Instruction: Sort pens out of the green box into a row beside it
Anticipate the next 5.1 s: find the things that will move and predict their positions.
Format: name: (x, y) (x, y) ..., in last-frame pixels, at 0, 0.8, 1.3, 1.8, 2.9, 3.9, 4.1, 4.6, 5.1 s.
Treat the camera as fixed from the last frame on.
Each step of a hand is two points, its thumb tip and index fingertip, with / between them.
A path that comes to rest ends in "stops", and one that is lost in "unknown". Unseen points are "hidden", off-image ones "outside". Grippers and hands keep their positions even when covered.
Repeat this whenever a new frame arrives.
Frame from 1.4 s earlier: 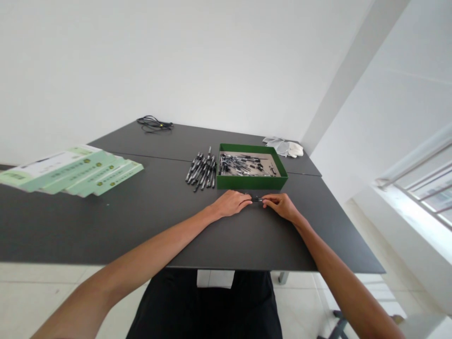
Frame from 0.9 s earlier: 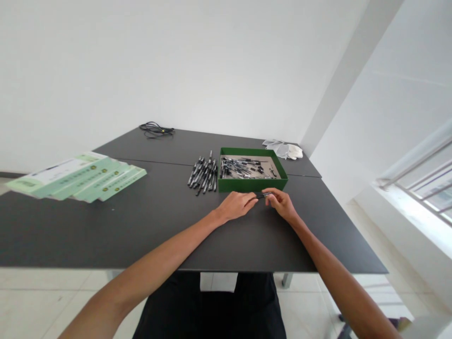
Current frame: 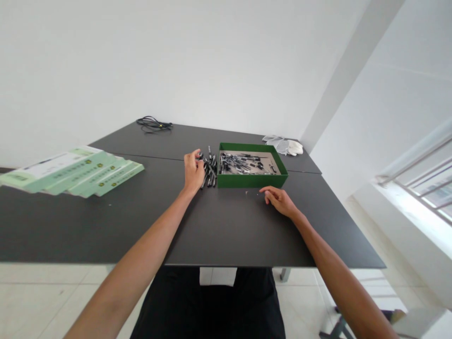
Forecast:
left hand: (200, 162)/(201, 153) (249, 198)/(253, 200) (250, 209)/(241, 210) (248, 203)/(240, 204) (249, 186)/(252, 192) stops
right hand: (266, 193)/(260, 193) (272, 188)/(267, 191) (258, 167)/(256, 166) (257, 167)/(257, 168) (256, 167)/(253, 166) (265, 175)/(263, 171) (263, 174)/(262, 171) (262, 167)/(261, 165) (259, 169)/(257, 166)

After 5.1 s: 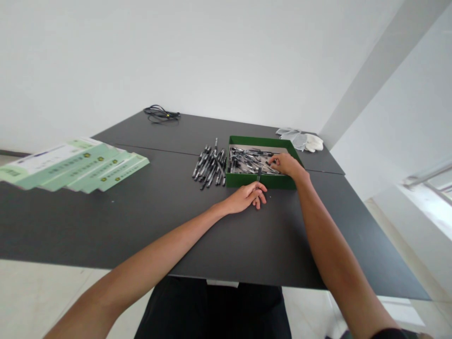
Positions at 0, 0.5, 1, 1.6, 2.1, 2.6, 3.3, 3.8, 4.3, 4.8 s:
thin pen refill: hidden hidden (282, 137) (275, 147) hidden hidden hidden hidden hidden hidden
right hand: (273, 167)/(270, 163) (272, 168)/(271, 168) (280, 136)/(280, 138) (274, 144)/(276, 146) (272, 143)/(268, 143) (276, 156)/(272, 155) (277, 172)/(272, 170) (269, 171)/(266, 170) (265, 166)/(254, 165) (265, 166)/(258, 164)

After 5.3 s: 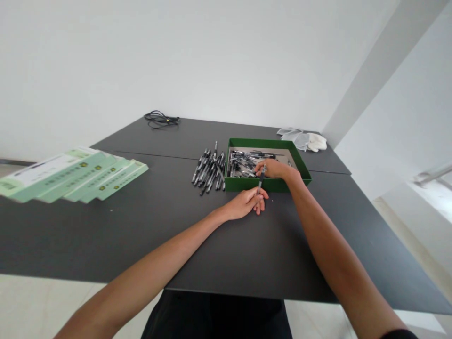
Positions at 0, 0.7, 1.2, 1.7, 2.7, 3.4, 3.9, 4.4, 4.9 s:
right hand: (261, 175)/(256, 175) (257, 174)/(250, 177) (252, 176)/(241, 178) (245, 172)/(236, 173) unknown

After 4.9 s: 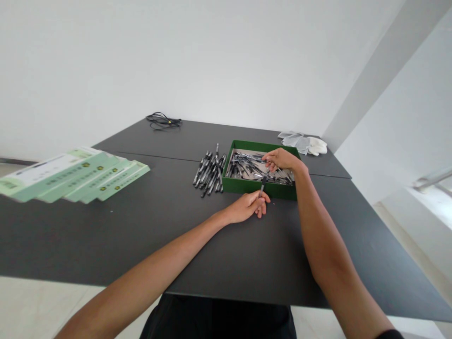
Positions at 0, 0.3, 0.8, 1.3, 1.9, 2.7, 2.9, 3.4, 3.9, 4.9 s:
right hand: (266, 160)/(262, 162) (273, 156)/(266, 159) (282, 157)/(273, 155) (281, 160)/(275, 161) (257, 176)/(252, 171) (263, 173)/(257, 172) (271, 166)/(265, 166) (272, 159)/(267, 157) (253, 170)/(242, 166) (262, 177)/(259, 177)

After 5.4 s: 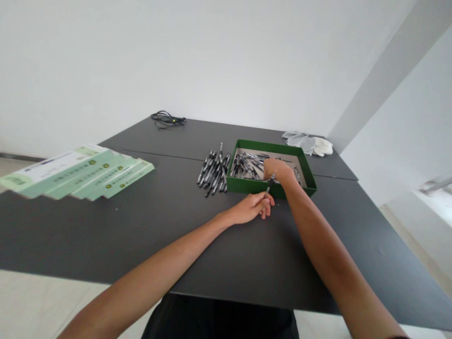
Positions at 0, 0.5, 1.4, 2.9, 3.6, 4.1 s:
clear pen barrel with black grip: (268, 189) (261, 184) stops
small silver pen tip: hidden (272, 154) (267, 162) (269, 166) stops
left hand: (273, 199)/(273, 206) (266, 191)/(265, 200) stops
right hand: (268, 175)/(266, 172) (274, 155)/(272, 155) (270, 164)/(267, 165) (270, 171)/(268, 172) (270, 170)/(267, 170) (267, 171)/(279, 174)

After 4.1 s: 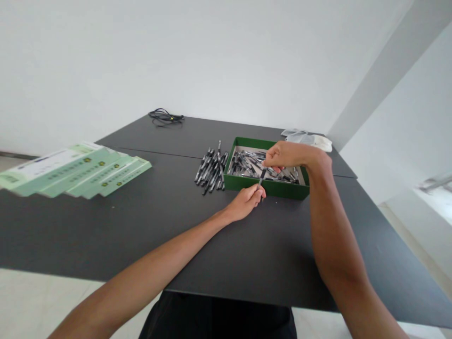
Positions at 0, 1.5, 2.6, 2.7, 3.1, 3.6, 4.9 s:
right hand: (264, 168)/(276, 171) (258, 168)/(276, 170) (259, 167)/(264, 170) (259, 166)/(264, 169) (259, 158)/(264, 163) (280, 164)/(279, 164) (275, 175)/(269, 171)

